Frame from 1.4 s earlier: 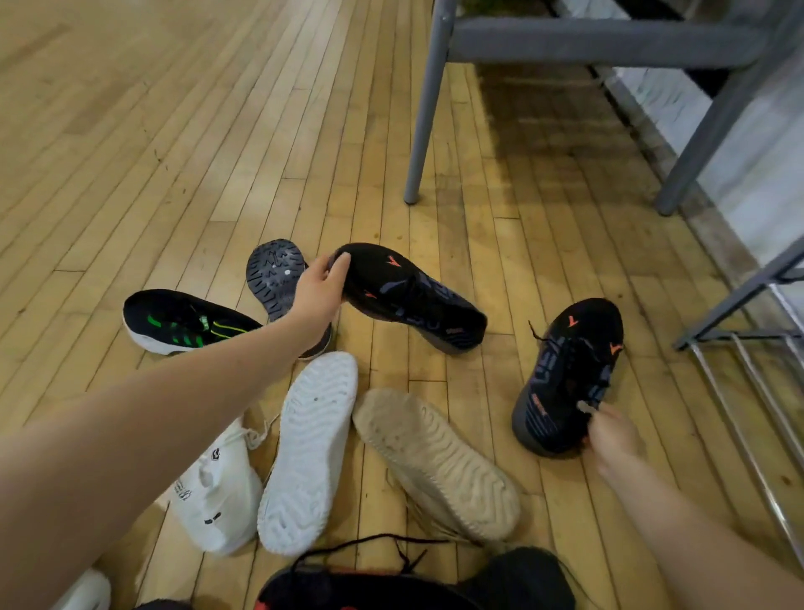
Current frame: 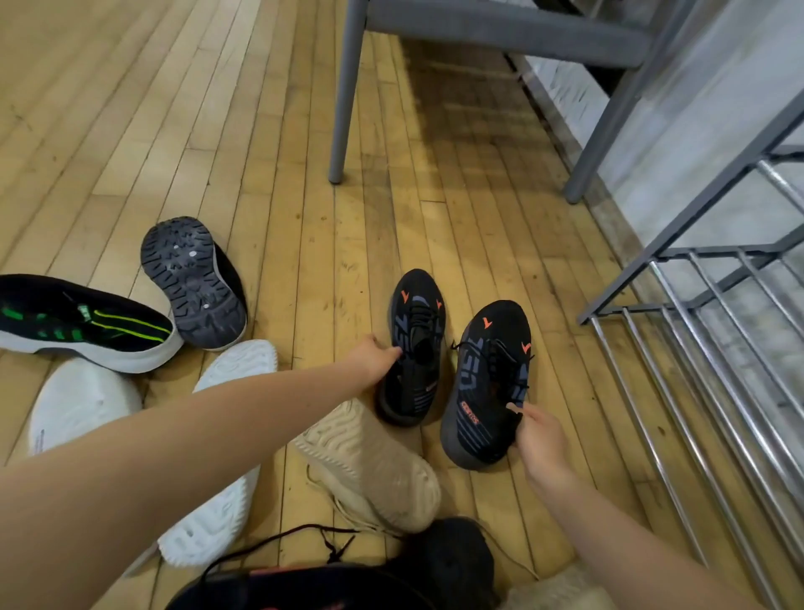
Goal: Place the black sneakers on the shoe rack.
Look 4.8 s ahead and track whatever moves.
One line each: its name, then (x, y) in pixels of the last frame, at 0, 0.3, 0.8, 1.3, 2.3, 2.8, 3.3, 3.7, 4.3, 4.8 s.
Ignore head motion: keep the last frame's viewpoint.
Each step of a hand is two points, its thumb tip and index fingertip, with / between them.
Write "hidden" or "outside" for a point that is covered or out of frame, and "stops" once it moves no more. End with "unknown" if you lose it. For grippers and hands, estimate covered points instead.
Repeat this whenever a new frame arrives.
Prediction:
black sneaker with orange marks: (489, 382) (521, 363) (488, 357) (333, 343) outside hidden hidden hidden hidden hidden
black sneaker with orange marks: (413, 346) (421, 352) (423, 364) (427, 364) (758, 1) hidden outside outside hidden hidden
left hand: (398, 348)/(379, 339) (404, 358)/(398, 370) (401, 318)/(416, 336) (323, 297)/(324, 318) outside/(531, 1) unknown
right hand: (511, 409)/(499, 397) (541, 388)/(522, 380) (509, 370)/(488, 378) (434, 363)/(442, 374) (786, 49)/(773, 41) unknown

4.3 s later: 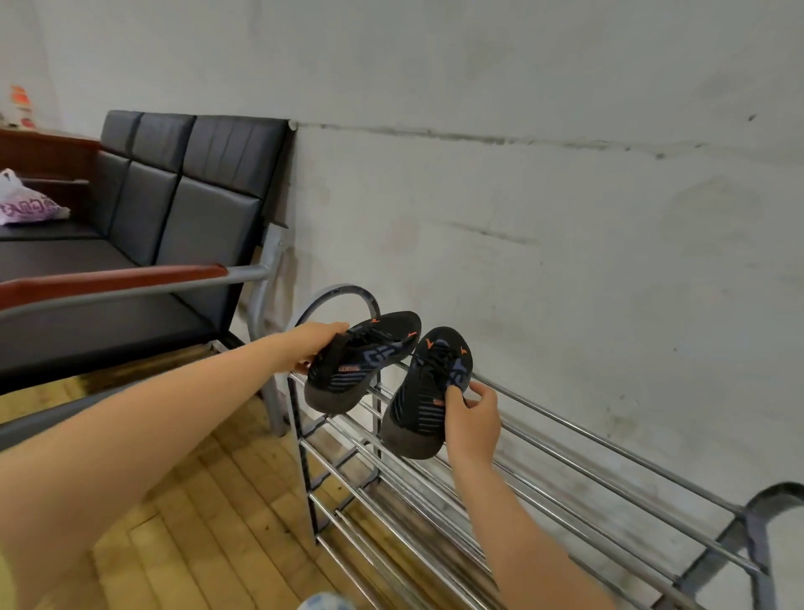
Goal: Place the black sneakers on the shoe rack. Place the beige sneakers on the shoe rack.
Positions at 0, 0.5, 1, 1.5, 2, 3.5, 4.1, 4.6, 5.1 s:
black sneaker with orange marks: (361, 361) (355, 363) (308, 411) stops
black sneaker with orange marks: (427, 392) (406, 387) (398, 406) stops
left hand: (352, 323)/(351, 350) (338, 337)/(339, 353) (242, 365)/(252, 371) outside outside outside outside outside outside
right hand: (453, 385)/(465, 379) (423, 390)/(419, 401) (277, 361)/(273, 367) outside outside outside outside outside outside

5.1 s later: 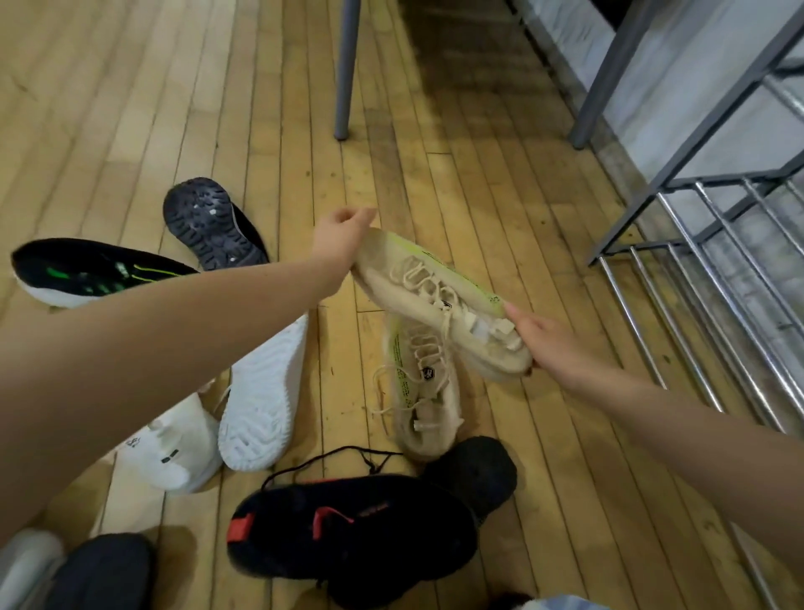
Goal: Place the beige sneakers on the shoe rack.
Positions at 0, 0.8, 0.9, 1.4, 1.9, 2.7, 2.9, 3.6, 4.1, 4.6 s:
beige sneaker: (422, 384) (422, 384) (422, 384) (426, 364) (442, 187) hidden hidden hidden hidden hidden
beige sneaker: (440, 301) (494, 308) (500, 325) (483, 356) (520, 190) hidden hidden hidden hidden hidden
left hand: (374, 206)/(374, 217) (364, 340)/(358, 355) (377, 353)/(371, 373) (423, 373)/(418, 375) (417, 195)/(424, 203) unknown
right hand: (503, 304)/(489, 324) (538, 333)/(515, 349) (540, 351)/(522, 366) (507, 372)/(504, 364) (565, 207)/(536, 207) unknown

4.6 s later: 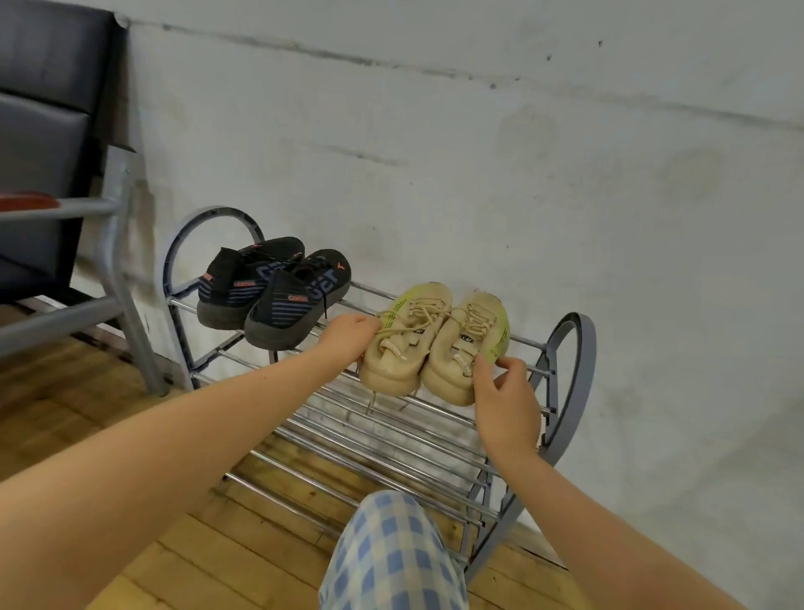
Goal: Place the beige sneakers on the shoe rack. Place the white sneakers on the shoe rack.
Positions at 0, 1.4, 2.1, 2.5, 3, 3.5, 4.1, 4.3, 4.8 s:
left hand: (378, 319)/(381, 338) outside outside outside unknown
right hand: (482, 353)/(489, 358) outside outside outside outside outside outside outside outside

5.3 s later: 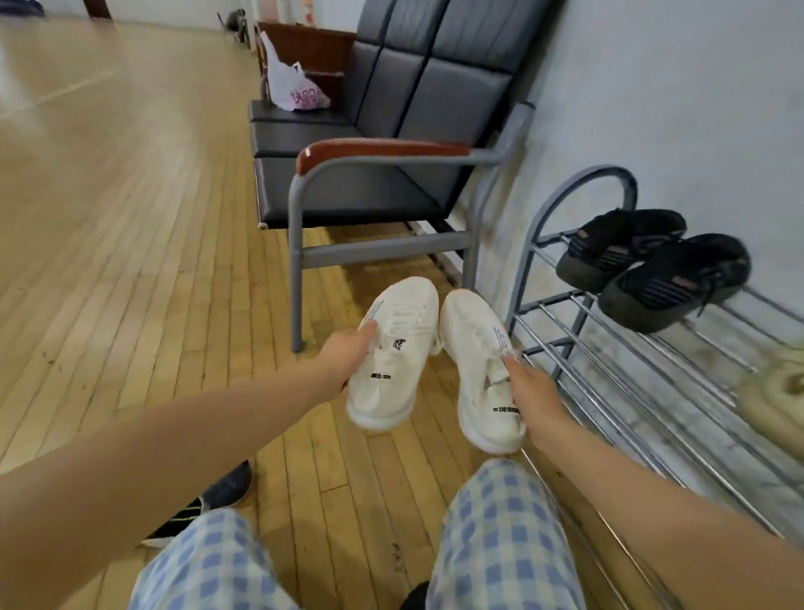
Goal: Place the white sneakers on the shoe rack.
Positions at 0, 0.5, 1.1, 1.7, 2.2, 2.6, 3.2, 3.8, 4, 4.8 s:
white sneaker: (482, 370) (639, 421) (660, 412) (641, 410) (641, 408) (624, 402) (613, 398) (592, 365) (593, 362) (593, 356)
white sneaker: (393, 352) (541, 373) (557, 351) (566, 348) (586, 347) (584, 345) (574, 338) (544, 314) stops
left hand: (374, 324)/(381, 344) (532, 357)/(528, 363) (540, 333)/(545, 325) (542, 313)/(534, 312) (569, 344)/(591, 354) (564, 336)/(582, 362) (550, 342)/(545, 351) (525, 318)/(511, 314) (523, 319)/(506, 308) (515, 320)/(505, 311)
right hand: (503, 355)/(495, 360) (667, 411)/(651, 431) (695, 413)/(684, 424) (684, 409)/(675, 414) (682, 403)/(671, 410) (674, 398)/(655, 411) (659, 396)/(640, 411) (634, 375)/(638, 385) (632, 372)/(635, 381) (590, 370)/(613, 360)

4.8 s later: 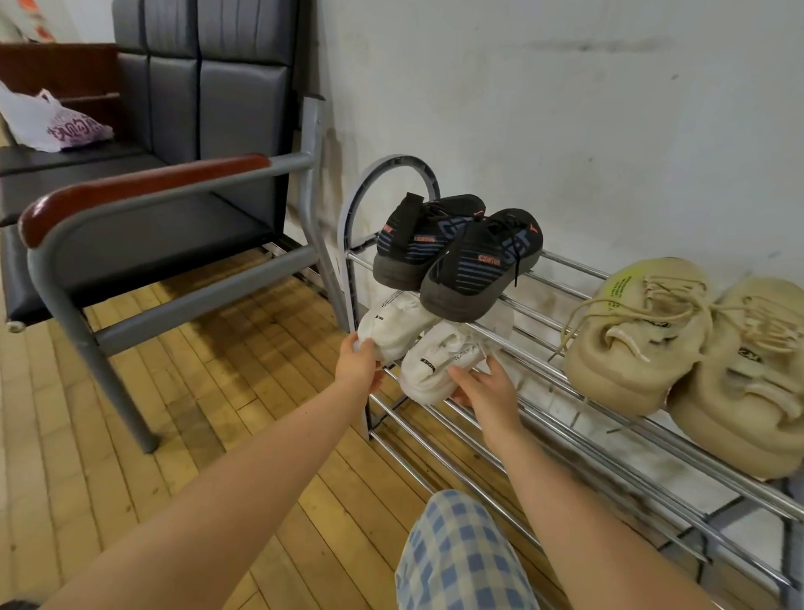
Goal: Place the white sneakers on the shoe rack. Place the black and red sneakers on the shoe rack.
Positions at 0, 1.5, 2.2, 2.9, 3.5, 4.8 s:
left hand: (365, 340)/(356, 331) outside outside outside outside outside
right hand: (451, 369)/(471, 347) (195, 585)/(203, 570) outside outside outside outside

